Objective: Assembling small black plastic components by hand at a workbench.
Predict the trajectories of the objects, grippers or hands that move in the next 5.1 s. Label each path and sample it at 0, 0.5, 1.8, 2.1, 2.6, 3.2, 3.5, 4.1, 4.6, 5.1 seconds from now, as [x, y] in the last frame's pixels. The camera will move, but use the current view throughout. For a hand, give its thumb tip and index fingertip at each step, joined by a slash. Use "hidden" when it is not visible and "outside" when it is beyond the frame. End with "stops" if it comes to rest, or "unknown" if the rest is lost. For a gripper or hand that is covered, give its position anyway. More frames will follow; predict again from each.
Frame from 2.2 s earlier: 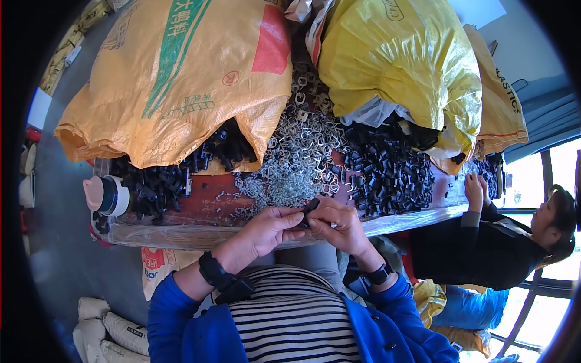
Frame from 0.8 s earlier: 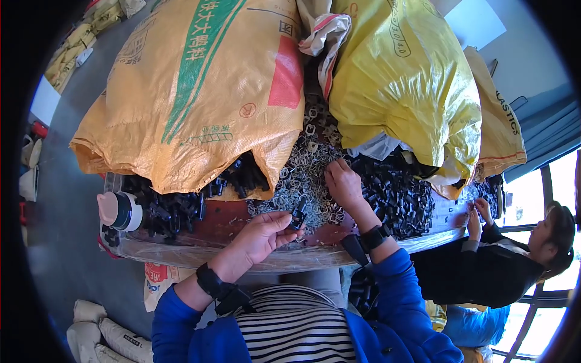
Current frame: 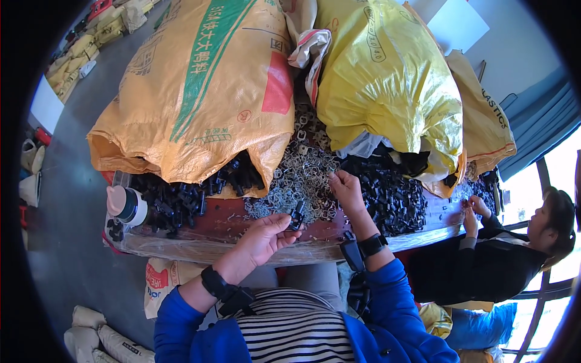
black plastic lock core: [296, 217] [294, 199] [304, 214] [305, 222] [286, 217] [293, 201] [301, 215] [302, 210] [308, 222] [302, 211]
small metal latch plate: hidden hidden hidden hidden hidden [304, 206] [311, 222] [312, 219] [306, 229] [302, 217]
small metal ring clip: [331, 175] [316, 192] hidden hidden hidden hidden hidden hidden hidden hidden
left hand: [285, 217]/[293, 219] [284, 203]/[291, 201] [293, 217]/[302, 215] [298, 229]/[305, 227] [282, 223]/[290, 222] [286, 209]/[292, 203] [293, 221]/[301, 216] [295, 216]/[300, 211] [301, 231]/[307, 227] [296, 215]/[301, 216]
right hand: [329, 177]/[332, 182] [320, 188]/[318, 195] [312, 221]/[314, 219] [311, 234]/[314, 232] [311, 176]/[314, 171] [309, 207]/[305, 208] [311, 225]/[312, 218] [318, 216]/[318, 218] [311, 229]/[315, 225] [340, 200]/[342, 195]

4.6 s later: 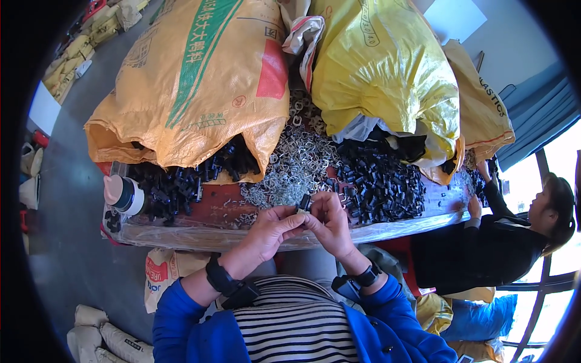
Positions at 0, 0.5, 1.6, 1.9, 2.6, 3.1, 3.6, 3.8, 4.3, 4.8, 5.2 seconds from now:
black plastic lock core: [304, 205] [298, 195] [310, 211] [314, 217] [302, 203] [299, 228] [296, 220] [296, 216] [309, 219] hidden hidden
black plastic sleeve housing: hidden hidden hidden hidden [383, 139] [325, 232] [319, 226] [316, 221] [320, 240] [401, 268] hidden
small metal latch plate: [302, 212] [298, 201] [308, 216] [316, 217] [299, 208] [299, 227] hidden hidden hidden hidden hidden
left hand: [297, 215]/[303, 210] [292, 199]/[298, 201] [303, 217]/[309, 213] [308, 212]/[316, 215] [293, 205]/[299, 203] [302, 228]/[307, 222] [302, 221]/[305, 216] [302, 217]/[303, 209] [315, 226]/[318, 212] [239, 186]/[235, 172] [220, 176]/[221, 160]
right hand: [308, 212]/[311, 209] [337, 185]/[339, 180] [312, 224]/[313, 208] [313, 220]/[316, 206] [376, 143]/[385, 136] [338, 247]/[335, 224] [329, 242]/[326, 216] [325, 241]/[320, 211] [312, 263]/[311, 206] [402, 262]/[405, 252] [365, 239]/[368, 229]

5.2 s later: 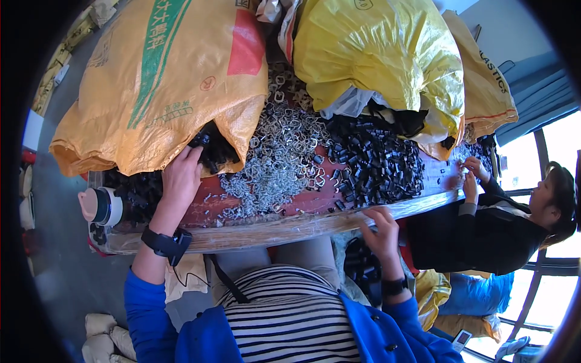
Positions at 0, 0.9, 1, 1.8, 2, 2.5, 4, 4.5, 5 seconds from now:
black plastic lock core: hidden [196, 168] [192, 165] [274, 180] [274, 196] [262, 204] [276, 197] [291, 215] [289, 226]
left hand: [198, 167]/[198, 149] [200, 175]/[194, 167] [203, 170]/[200, 160] [278, 190]/[278, 184] [282, 202]/[281, 193] [269, 204]/[267, 203] [275, 194]/[287, 191] [283, 210]/[297, 206] [288, 224]/[298, 220]
right hand: [362, 224]/[365, 214] [329, 201]/[331, 198] [324, 206]/[327, 202] [292, 191]/[289, 185] [296, 196]/[296, 184] [288, 204]/[292, 193] [295, 205]/[296, 205] [300, 224]/[302, 220] [299, 230]/[299, 226]

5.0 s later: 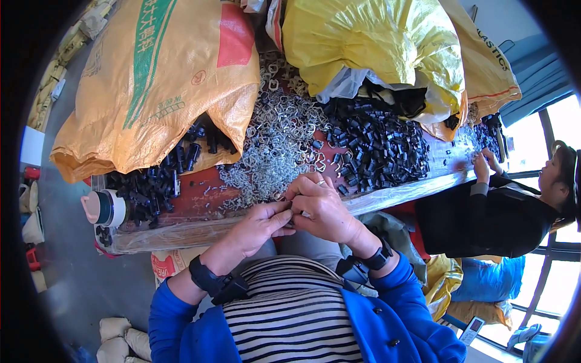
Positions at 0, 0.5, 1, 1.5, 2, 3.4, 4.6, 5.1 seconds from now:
black plastic lock core: [290, 212] [287, 214] [283, 214] [285, 215] [282, 213] [281, 215] [280, 198] [280, 203]
grey-green woven sack: [383, 240] [383, 240] [377, 254] [385, 258] [385, 259] [379, 263] [383, 247] [383, 247]
left hand: [288, 211]/[299, 206] [281, 216]/[289, 210] [278, 215]/[286, 210] [279, 216]/[286, 209] [277, 215]/[284, 208] [276, 217]/[284, 208] [271, 202]/[282, 199] [271, 205]/[281, 197]
right hand: [300, 216]/[299, 212] [362, 243]/[359, 236] [371, 225]/[375, 214] [418, 243]/[419, 238] [360, 272]/[368, 261] [403, 263]/[409, 257] [338, 169]/[340, 165] [329, 165]/[329, 158]

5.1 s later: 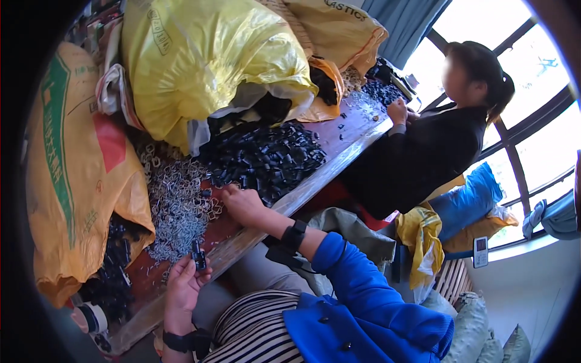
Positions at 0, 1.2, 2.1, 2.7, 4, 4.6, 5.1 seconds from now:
black plastic lock core: [199, 257] [200, 247] [194, 238] [192, 238] [192, 242] [157, 241] [181, 237]
left hand: [192, 262]/[198, 252] [194, 252]/[203, 245] [188, 247]/[194, 237] [188, 248]/[194, 237] [189, 251]/[195, 244] [159, 250]/[162, 242] [183, 247]/[181, 235]
right hand: [231, 204]/[228, 197] [235, 207]/[236, 198] [208, 231]/[210, 233] [212, 233]/[213, 237] [196, 228]/[193, 220] [161, 167]/[164, 164] [193, 225]/[195, 231]

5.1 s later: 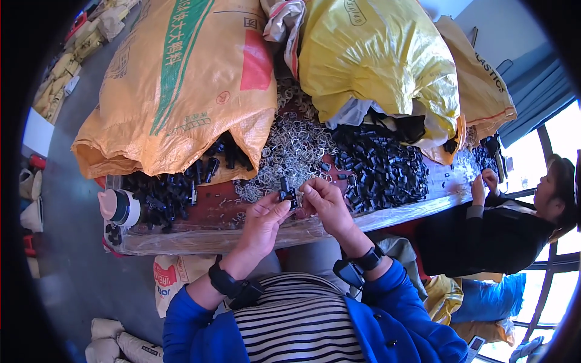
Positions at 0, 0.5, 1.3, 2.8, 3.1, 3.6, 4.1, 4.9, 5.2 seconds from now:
black plastic lock core: [287, 193] [291, 190] [302, 209] [305, 198] [307, 199] [321, 227] [305, 207] [299, 207] [296, 213]
black plastic sleeve housing: hidden hidden hidden hidden hidden hidden hidden [399, 140] [410, 174]
small metal latch plate: [301, 192] [311, 190] [302, 212] [304, 202] [304, 202] [319, 225] [303, 211] [296, 211] [294, 217]
left hand: [285, 203]/[287, 191] [288, 199]/[292, 189] [295, 213]/[302, 211] [301, 205]/[305, 200] [300, 205]/[307, 202] [314, 224]/[323, 227] [298, 206]/[307, 210] [293, 209]/[298, 201] [292, 213]/[297, 205]
right hand: [303, 190]/[301, 195] [319, 183]/[316, 187] [310, 205]/[310, 206] [314, 209]/[311, 199] [310, 210]/[312, 197] [314, 237]/[324, 218] [377, 130]/[379, 127] [394, 143]/[403, 132] [422, 168]/[409, 157]

